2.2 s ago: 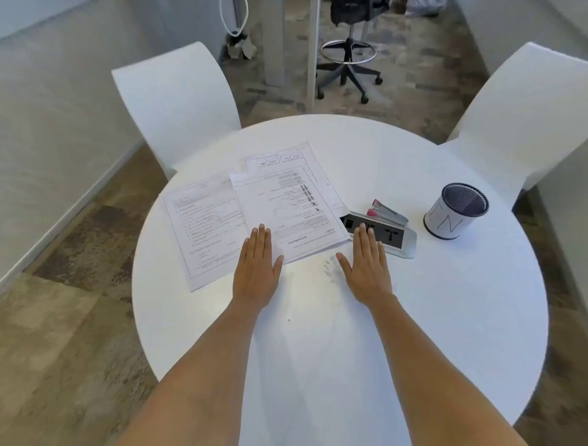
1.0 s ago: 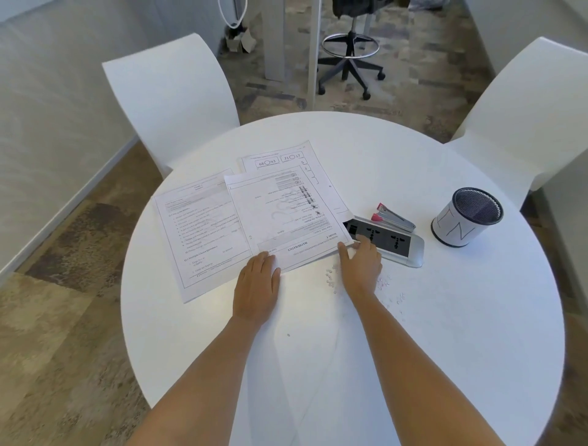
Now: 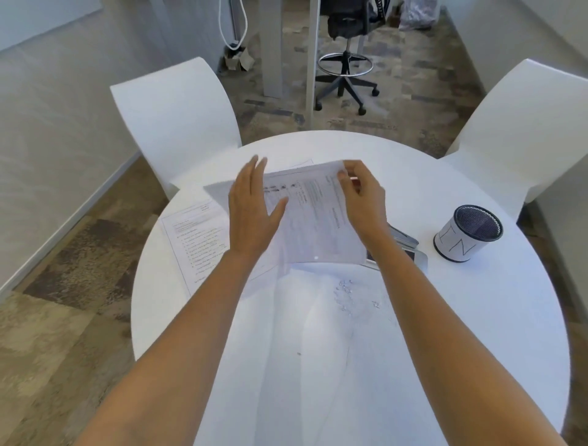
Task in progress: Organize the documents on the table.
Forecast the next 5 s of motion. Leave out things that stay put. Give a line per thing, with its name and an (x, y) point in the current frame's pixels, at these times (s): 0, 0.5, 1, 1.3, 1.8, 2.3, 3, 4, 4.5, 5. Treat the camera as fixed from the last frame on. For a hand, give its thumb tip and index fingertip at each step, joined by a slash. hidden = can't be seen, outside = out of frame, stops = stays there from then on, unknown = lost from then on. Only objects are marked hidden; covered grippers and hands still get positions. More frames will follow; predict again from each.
worksheet with small pictures: (303, 211) (285, 196) (270, 182) (270, 187) (267, 214) (261, 229) hidden hidden hidden hidden
number comparison worksheet: (301, 182) (301, 182) (301, 182) (343, 208) (333, 164) (366, 115) (295, 204) (299, 173) (300, 186) (311, 209)
left hand: (288, 195)/(263, 160) (270, 147)/(269, 144) (206, 151)/(203, 151) (211, 163)/(206, 163) (212, 188)/(208, 188) (205, 205)/(201, 205) (240, 197)/(238, 194) (279, 192)/(272, 177) (274, 199)/(272, 196) (217, 261)/(189, 254)
right hand: (344, 171)/(335, 168) (329, 124)/(319, 122) (355, 218)/(367, 234) (350, 225)/(358, 227) (381, 187)/(378, 182) (434, 151)/(435, 145) (365, 218)/(368, 212) (340, 204)/(339, 194) (331, 210)/(331, 206) (339, 216)/(340, 210)

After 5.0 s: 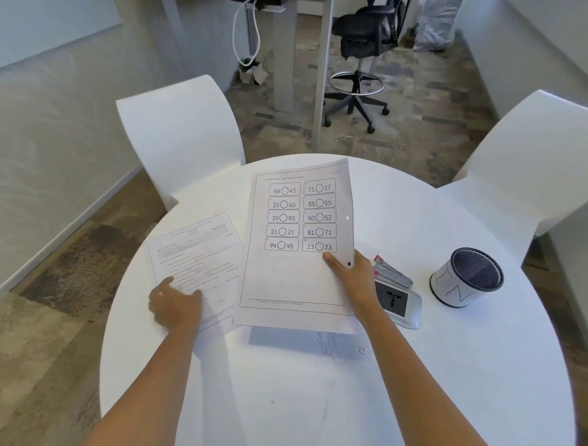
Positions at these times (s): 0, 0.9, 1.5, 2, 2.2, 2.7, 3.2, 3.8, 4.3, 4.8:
number comparison worksheet: (298, 245) (304, 246) (316, 259) (350, 229) (354, 234) (341, 242) hidden hidden hidden hidden
worksheet with lines of text: (202, 271) (210, 282) (178, 205) (294, 250) (295, 265) (286, 285) (282, 307) (243, 282) (231, 299) (191, 226)
left hand: (199, 291)/(171, 281) (196, 298)/(184, 303) (173, 218)/(163, 213) (262, 252)/(257, 247) (260, 263)/(247, 259) (251, 280)/(249, 273) (256, 291)/(241, 279) (229, 261)/(216, 242) (221, 267)/(217, 250) (191, 239)/(187, 220)
right hand: (326, 254)/(329, 247) (332, 257)/(334, 250) (344, 265)/(345, 256) (332, 265)/(330, 261) (336, 263)/(334, 257) (336, 260)/(321, 270) (317, 295)/(325, 279) (297, 267)/(302, 256) (287, 279)/(293, 271) (310, 267)/(312, 268)

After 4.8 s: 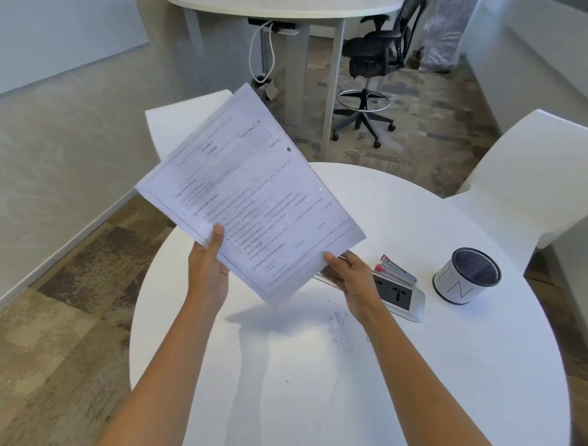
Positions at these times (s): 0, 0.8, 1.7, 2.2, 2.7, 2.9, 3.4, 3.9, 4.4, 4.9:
worksheet with lines of text: (252, 193) (292, 224) (287, 244) (302, 244) (314, 239) (310, 248) (297, 258) (298, 232) (288, 207) (292, 209)
left hand: (223, 226)/(220, 210) (230, 260)/(220, 236) (236, 261)/(233, 256) (239, 250)/(240, 252) (246, 257)/(249, 247) (242, 235)/(219, 214) (280, 223)/(284, 224) (270, 214)/(273, 217) (252, 201)/(262, 194) (261, 212)/(262, 200)
right hand: (324, 256)/(326, 257) (328, 255)/(335, 256) (329, 262)/(336, 255) (354, 244)/(357, 244) (365, 240)/(370, 242) (361, 235)/(364, 236) (326, 209)/(326, 204) (340, 192)/(338, 183) (325, 225)/(320, 214) (319, 228)/(316, 217)

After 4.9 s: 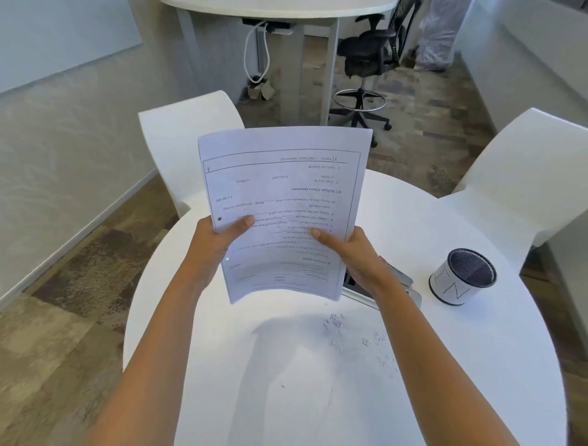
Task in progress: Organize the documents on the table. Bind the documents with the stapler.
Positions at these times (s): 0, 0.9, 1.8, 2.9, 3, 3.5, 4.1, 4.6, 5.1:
worksheet with lines of text: (285, 213) (277, 243) (324, 201) (322, 229) (315, 227) (304, 198) (304, 175) (315, 157) (313, 156)
small pink and silver stapler: (398, 274) (398, 274) (398, 274) (398, 274) (398, 274) (384, 265) (373, 249) (316, 263) (306, 281)
left hand: (254, 217)/(254, 205) (254, 249)/(251, 243) (274, 253)/(274, 245) (290, 285)/(289, 281) (288, 276)/(284, 272) (282, 246)/(278, 239) (282, 232)/(280, 224) (287, 221)/(284, 210) (282, 221)/(280, 212)
right hand: (313, 232)/(309, 221) (301, 255)/(304, 247) (335, 223)/(343, 223) (338, 249)/(343, 243) (340, 243)/(344, 238) (378, 271)/(387, 259) (371, 246)/(372, 239) (315, 257)/(304, 255) (300, 287)/(297, 274)

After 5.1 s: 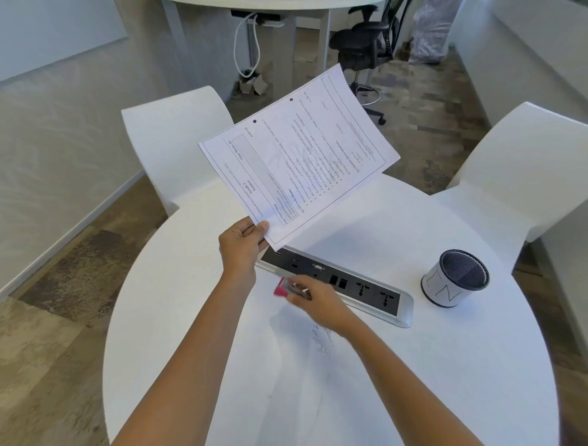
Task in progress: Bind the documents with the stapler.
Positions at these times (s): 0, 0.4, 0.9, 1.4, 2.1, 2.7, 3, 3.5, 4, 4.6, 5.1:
worksheet with lines of text: (299, 156) (302, 167) (301, 166) (299, 190) (256, 221) (253, 252) (257, 249) (272, 247) (289, 232) (260, 182) (261, 173)
small pink and silver stapler: (292, 289) (273, 323) (281, 323) (281, 323) (281, 323) (281, 323) (281, 323) (281, 323) (281, 323) (281, 323) (273, 320)
left hand: (267, 225)/(265, 215) (262, 227)/(259, 216) (247, 226)/(247, 214) (226, 237)/(231, 226) (200, 264)/(200, 251) (197, 281)/(189, 267) (192, 279)/(188, 268) (204, 276)/(204, 271) (229, 285)/(233, 276) (216, 250)/(215, 239) (224, 247)/(221, 236)
right hand: (287, 293)/(284, 280) (277, 325)/(268, 306) (381, 234)/(360, 235) (380, 205)/(373, 202) (301, 256)/(305, 244) (304, 267)/(307, 263) (309, 265)/(313, 259) (327, 245)/(329, 241) (347, 218)/(349, 211) (319, 266)/(320, 257) (271, 326)/(270, 307)

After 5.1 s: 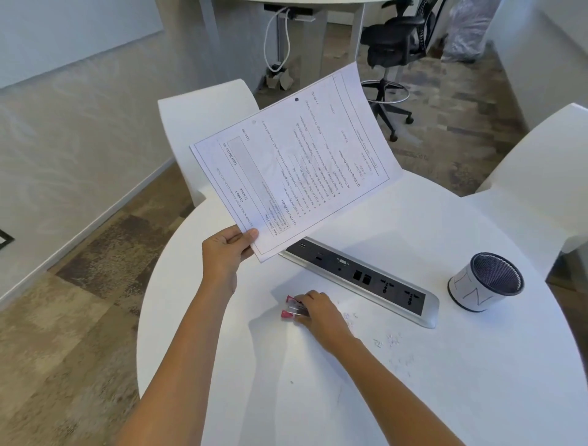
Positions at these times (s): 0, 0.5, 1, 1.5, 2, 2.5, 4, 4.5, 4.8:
worksheet with lines of text: (296, 164) (305, 161) (321, 163) (328, 164) (337, 166) (337, 168) (334, 163) (324, 163) (322, 167)
small pink and silver stapler: (297, 309) (286, 288) (292, 271) (297, 270) (294, 274) (294, 276) (291, 279) (319, 277) (362, 264)
left hand: (256, 234)/(253, 223) (262, 229)/(257, 219) (270, 230)/(268, 218) (274, 231)/(274, 221) (277, 232)/(277, 221) (277, 232)/(278, 221) (273, 227)/(273, 215) (266, 225)/(266, 214) (266, 227)/(266, 215)
right hand: (294, 315)/(294, 296) (283, 280)/(274, 274) (285, 263)/(278, 260) (289, 249)/(280, 263) (287, 254)/(274, 266) (287, 256)/(274, 267) (286, 260)/(272, 267) (312, 276)/(316, 269) (361, 266)/(361, 258)

